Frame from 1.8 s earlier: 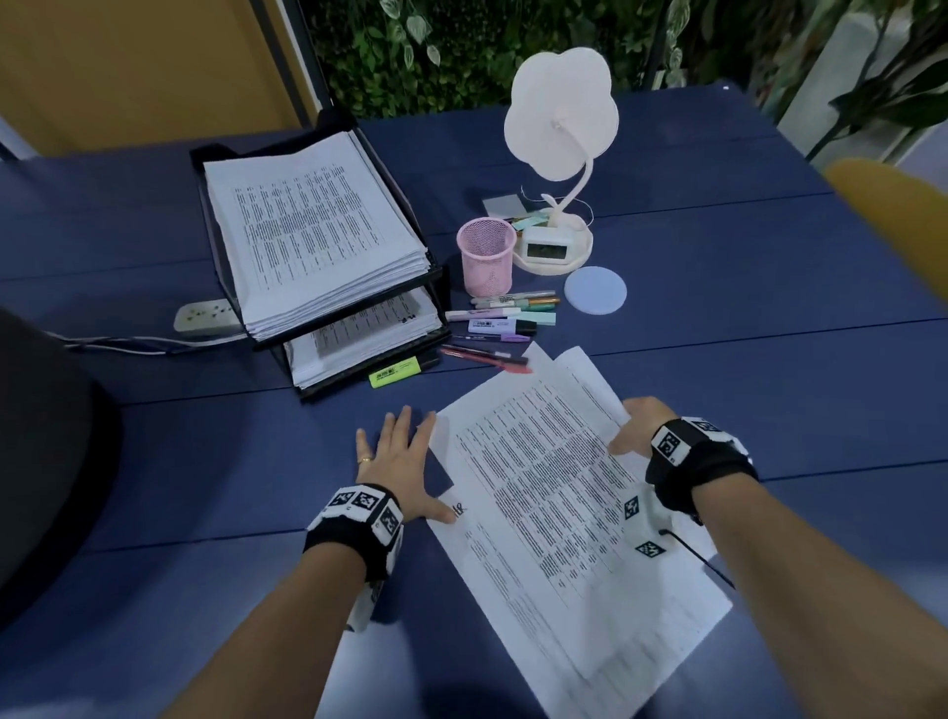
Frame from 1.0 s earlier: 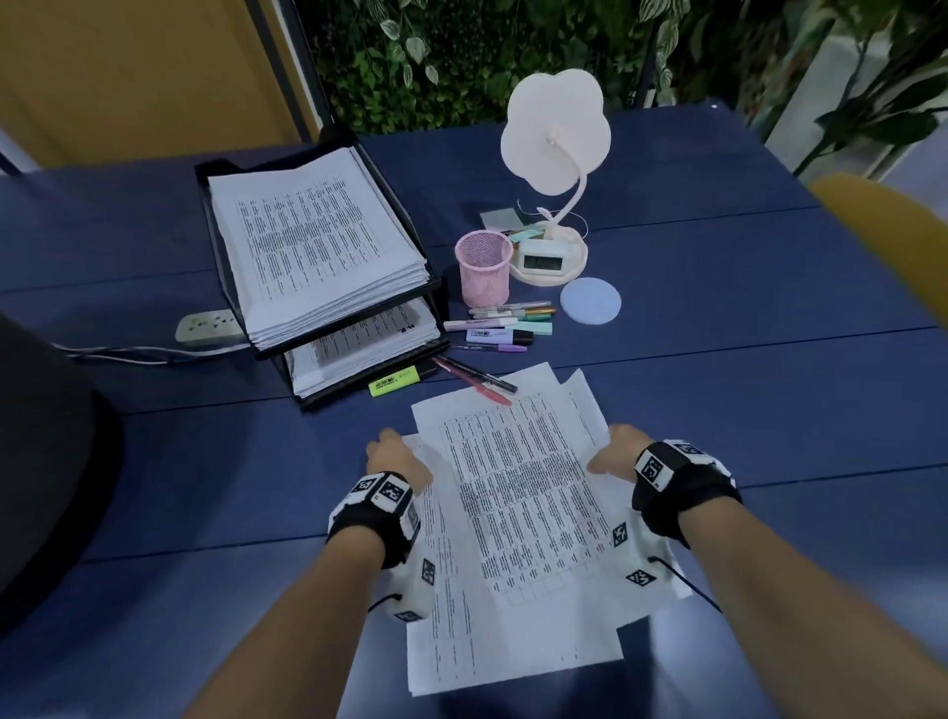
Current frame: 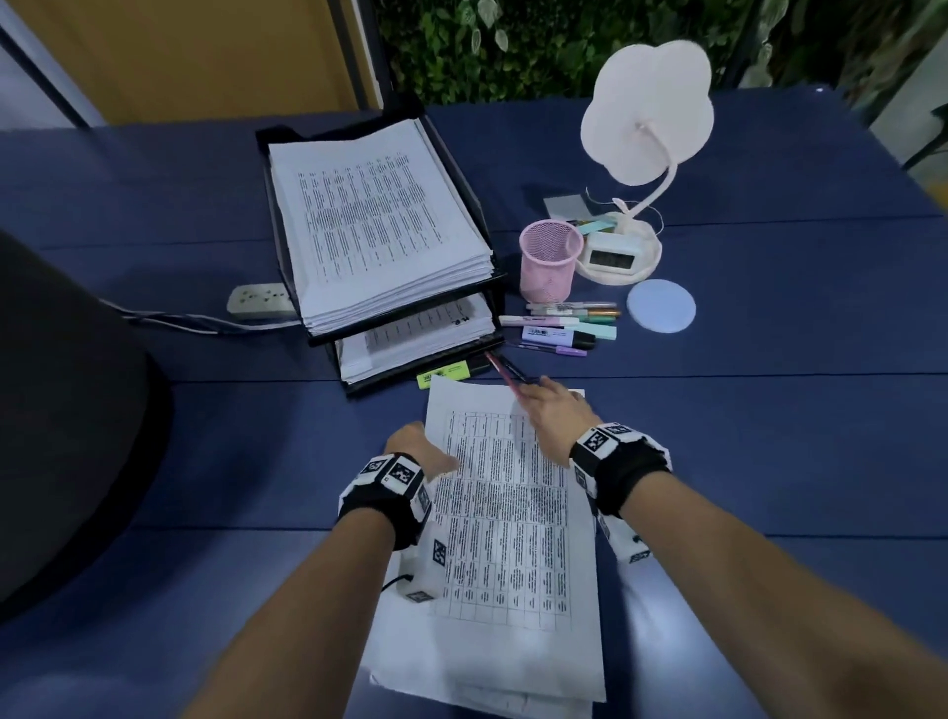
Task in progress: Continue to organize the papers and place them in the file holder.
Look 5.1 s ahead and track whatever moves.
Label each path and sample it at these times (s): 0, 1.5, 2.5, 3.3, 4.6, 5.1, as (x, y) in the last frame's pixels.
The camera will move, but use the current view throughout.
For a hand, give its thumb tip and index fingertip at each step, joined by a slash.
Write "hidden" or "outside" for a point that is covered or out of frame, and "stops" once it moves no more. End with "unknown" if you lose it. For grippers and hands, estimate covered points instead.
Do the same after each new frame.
stack of printed papers: (501, 534) (536, 510) (536, 512) (521, 283) (522, 290) (525, 301)
left hand: (455, 459)/(429, 442) (449, 457)/(432, 435) (452, 432)/(446, 441) (433, 299)/(405, 264) (386, 339)/(372, 313) (398, 341)/(394, 322)
right hand: (550, 420)/(515, 384) (622, 453)/(621, 448) (606, 472)/(611, 470) (608, 325)/(611, 296) (649, 330)/(653, 308) (656, 328)/(661, 308)

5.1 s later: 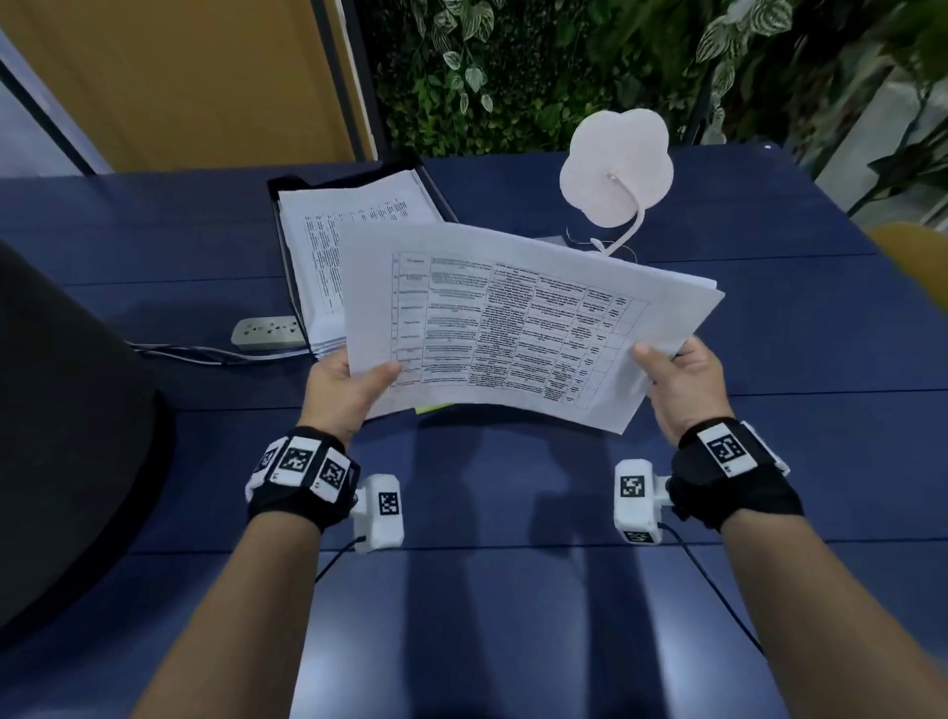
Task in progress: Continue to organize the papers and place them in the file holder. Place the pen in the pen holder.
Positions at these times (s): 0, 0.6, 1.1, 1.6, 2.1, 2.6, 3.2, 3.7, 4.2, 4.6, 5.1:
stack of printed papers: (515, 326) (509, 392) (511, 398) (524, 262) (510, 357) (474, 467) (422, 414) (410, 374) (408, 367) stops
yellow highlighter: (432, 408) (432, 408) (432, 408) (432, 408) (432, 408) (432, 408) (432, 408) (432, 408) (432, 408) (432, 408) (453, 407)
left hand: (400, 363)/(397, 346) (416, 375)/(392, 375) (436, 356)/(439, 337) (436, 344)/(433, 316) (446, 404)/(441, 384) (436, 502)/(431, 497) (392, 483)/(388, 462) (356, 387)/(347, 374) (357, 379)/(350, 381) (367, 390)/(364, 385) (399, 414)/(396, 402)
right hand: (631, 349)/(634, 331) (622, 361)/(636, 342) (574, 347)/(563, 349) (592, 331)/(586, 302) (572, 408)/(564, 391) (552, 478)/(548, 472) (491, 403)/(490, 399) (473, 377)/(472, 371) (470, 350)/(470, 338) (464, 362)/(469, 357) (470, 408)/(468, 394)

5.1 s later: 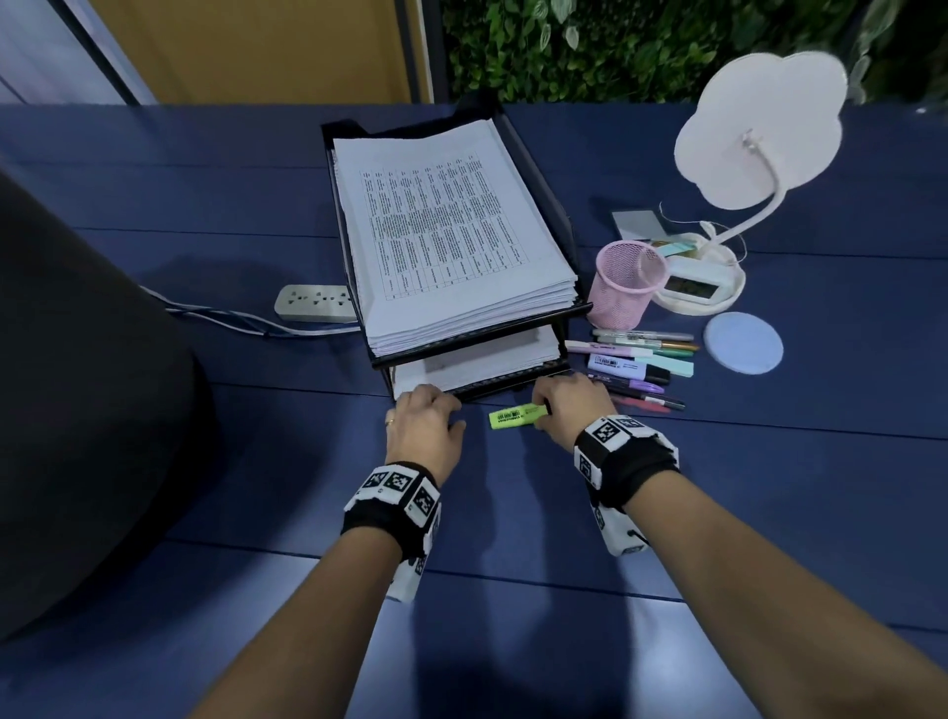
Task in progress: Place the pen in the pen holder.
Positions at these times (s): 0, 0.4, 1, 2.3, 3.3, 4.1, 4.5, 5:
pink mesh pen holder: (627, 285) (627, 285) (625, 283) (563, 422) (532, 427) (531, 427) (533, 426) (523, 422)
yellow highlighter: (520, 415) (600, 428) (621, 435) hidden (617, 452) (630, 371) (556, 440) (556, 440)
red pen: (640, 403) (640, 403) (640, 403) (640, 403) (640, 403) (640, 403) (640, 403) (603, 420)
left hand: (457, 416)/(453, 401) (545, 496)/(527, 421) (569, 505)/(539, 420) (527, 439)/(495, 391) (561, 463)/(514, 382) (492, 408)/(494, 415) (492, 413)/(500, 416) (484, 408)/(490, 411)
right hand: (538, 416)/(536, 399) (618, 445)/(620, 424) (646, 336)/(640, 316) (604, 445)/(595, 438) (622, 459)/(628, 434) (619, 345)/(625, 345) (592, 384)/(582, 391) (621, 435)/(621, 428)

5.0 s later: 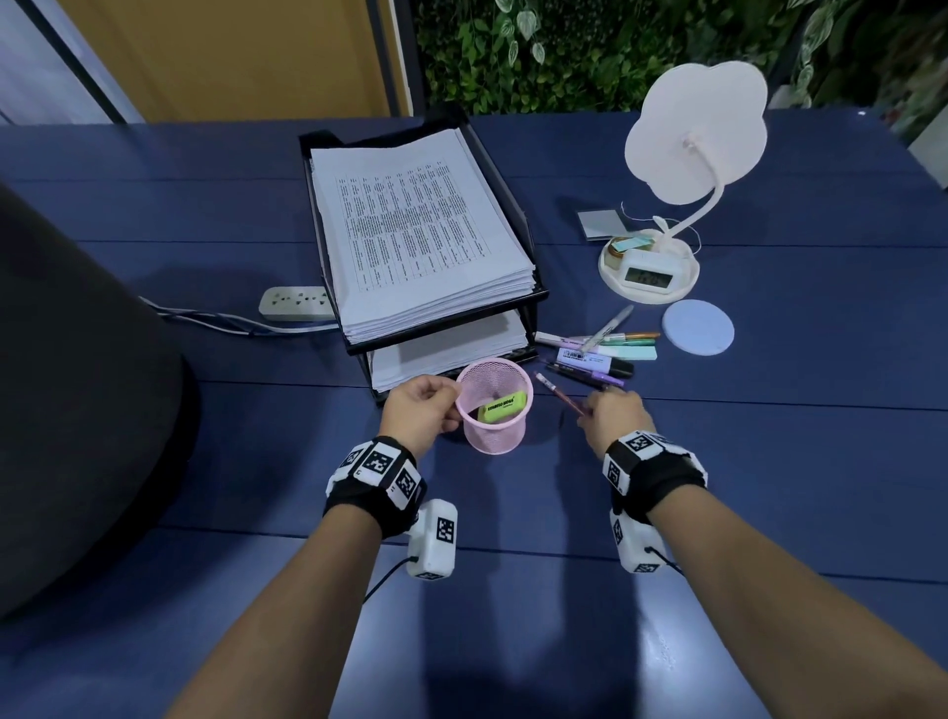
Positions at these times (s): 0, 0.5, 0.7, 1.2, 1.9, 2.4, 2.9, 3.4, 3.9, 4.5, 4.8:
red pen: (563, 396) (605, 338) (570, 328) (519, 384) (503, 357) stops
black pen: (581, 378) hidden hidden hidden (573, 387) (615, 346) (521, 360) stops
purple pen: (592, 374) (592, 374) (592, 374) (592, 374) (592, 374) (584, 371) (576, 368) (568, 366) (568, 372) (596, 318) (530, 355)
right hand: (586, 414)/(587, 409) (578, 349)/(581, 348) (549, 334)/(550, 334) (567, 350)/(543, 365) (601, 406)/(595, 392) (596, 365)/(603, 353) (524, 366)/(523, 350) (593, 389)/(580, 378) (593, 395)/(595, 379) (578, 325)/(583, 319) (515, 378)/(526, 382)

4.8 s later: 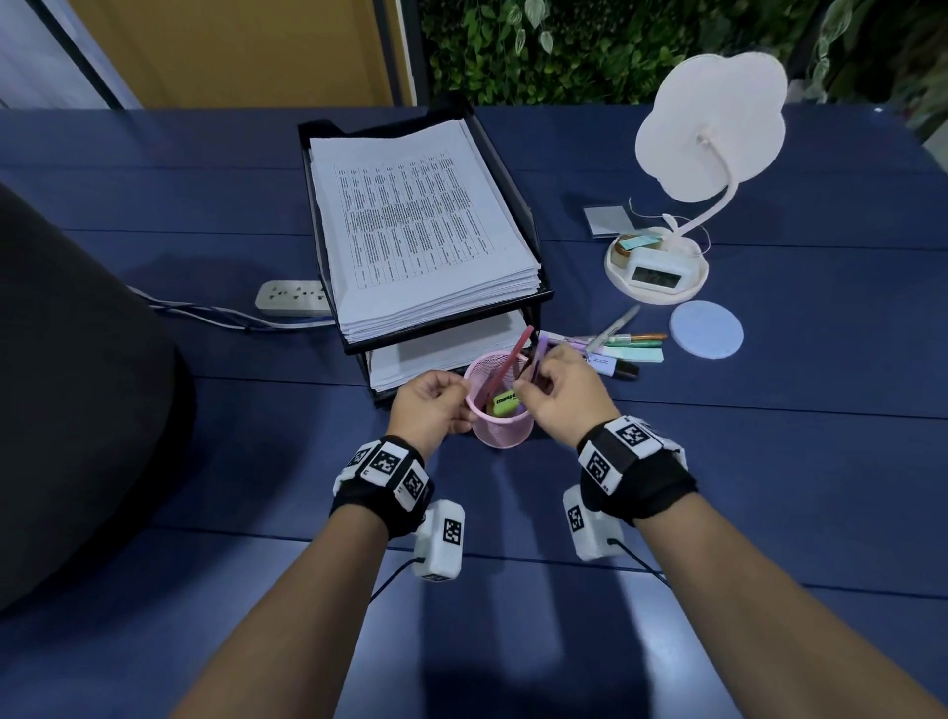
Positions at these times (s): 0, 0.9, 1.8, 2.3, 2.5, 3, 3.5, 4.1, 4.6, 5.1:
purple pen: (535, 360) (477, 359) stops
grey pen: (613, 328) (602, 320) (612, 322) (559, 335) (538, 369) stops
lavender highlighter with black cap: (610, 366) (610, 366) (610, 366) (610, 366) (610, 366) (577, 365) (579, 385) (605, 301) (523, 367) (495, 384)
right hand: (517, 380)/(528, 385) (611, 367)/(594, 354) (653, 298)/(654, 293) (603, 276)/(605, 267) (550, 318)/(550, 311) (598, 362)/(589, 353) (587, 400)/(596, 398) (600, 308)/(604, 285) (520, 363)/(513, 352) (590, 355)/(576, 351)

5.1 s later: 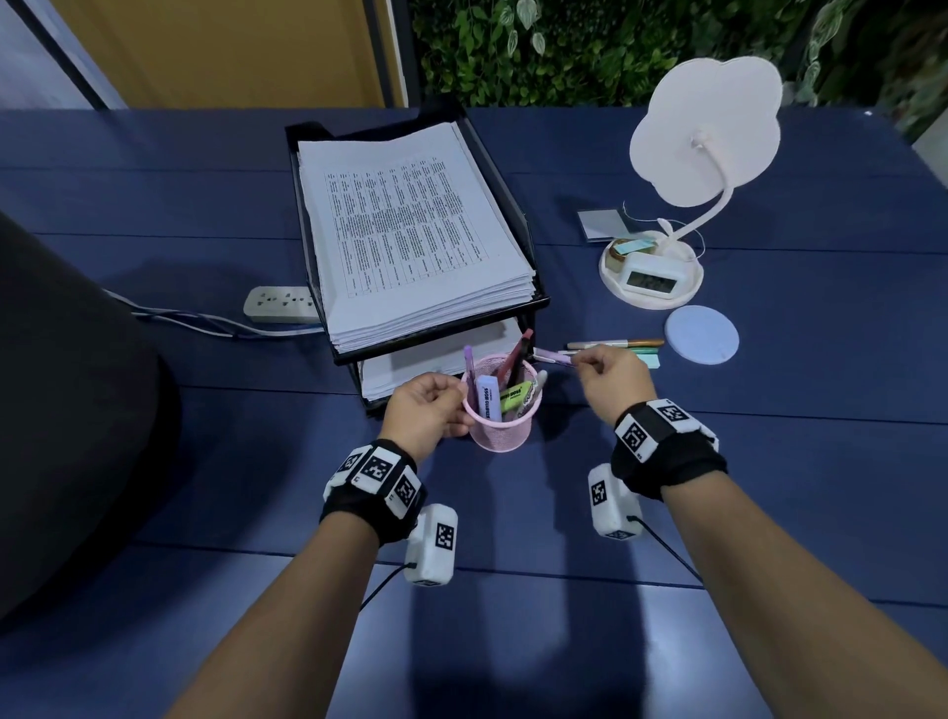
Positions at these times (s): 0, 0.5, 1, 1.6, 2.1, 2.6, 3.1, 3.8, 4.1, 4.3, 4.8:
slim pale lilac marker: (555, 357) (565, 365) (596, 350) (560, 342) (498, 355) (516, 319) (527, 370) (513, 380) stops
mint green highlighter: (647, 360) (647, 360) (647, 360) (647, 360) (647, 360) (647, 360) (647, 360) (626, 357) (626, 358) (618, 363) (612, 366)
left hand: (464, 386)/(466, 390) (463, 385)/(465, 391) (463, 386)/(465, 391) (464, 394)/(462, 392) (457, 365)/(459, 357) (463, 332)/(469, 326) (463, 379)/(463, 383) (459, 377)/(464, 378) (463, 375)/(465, 378) (463, 375)/(465, 378) (470, 379)/(471, 381)
right hand: (586, 363)/(572, 358) (599, 395)/(598, 376) (619, 352)/(617, 351) (586, 293)/(589, 316) (544, 341)/(555, 353) (521, 341)/(519, 336) (522, 372)/(521, 366) (615, 375)/(603, 354) (625, 390)/(620, 361) (634, 389)/(629, 360) (615, 377)/(621, 367)

